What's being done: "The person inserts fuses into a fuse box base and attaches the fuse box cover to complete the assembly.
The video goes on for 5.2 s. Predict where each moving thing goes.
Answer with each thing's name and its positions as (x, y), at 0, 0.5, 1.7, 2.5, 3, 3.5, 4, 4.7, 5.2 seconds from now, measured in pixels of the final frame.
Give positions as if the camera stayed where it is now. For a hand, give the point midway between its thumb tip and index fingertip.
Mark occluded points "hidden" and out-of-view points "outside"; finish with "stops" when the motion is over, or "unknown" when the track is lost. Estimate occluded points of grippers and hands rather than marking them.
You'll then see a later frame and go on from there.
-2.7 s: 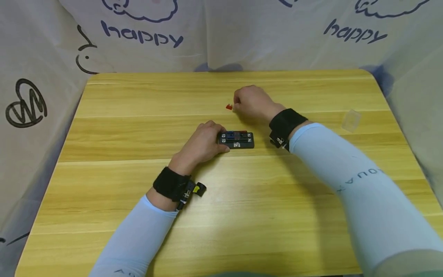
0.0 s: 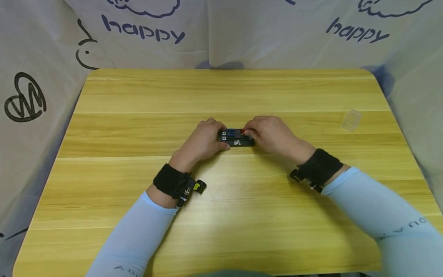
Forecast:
right hand: (242, 133) (242, 134) (241, 135) (241, 135) (241, 136) (241, 136) (242, 135) (246, 136) (251, 136)

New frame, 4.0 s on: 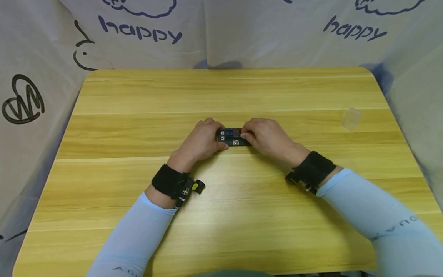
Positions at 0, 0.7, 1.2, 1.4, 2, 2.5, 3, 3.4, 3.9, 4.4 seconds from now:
clear plastic fuse box cover: (351, 119) (351, 119) (351, 119) (351, 119) (351, 119) (351, 117) (351, 117) (351, 116) (300, 104) (243, 119)
right hand: (240, 135) (244, 136) (249, 135) (250, 135) (273, 123) (313, 110) (351, 112) (344, 118) (298, 105) (247, 118)

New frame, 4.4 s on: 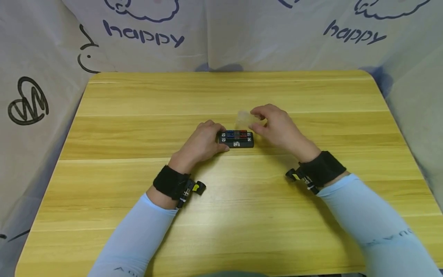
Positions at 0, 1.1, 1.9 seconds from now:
clear plastic fuse box cover: (244, 121) (236, 134) (236, 135)
right hand: (248, 120) (236, 133) (236, 134)

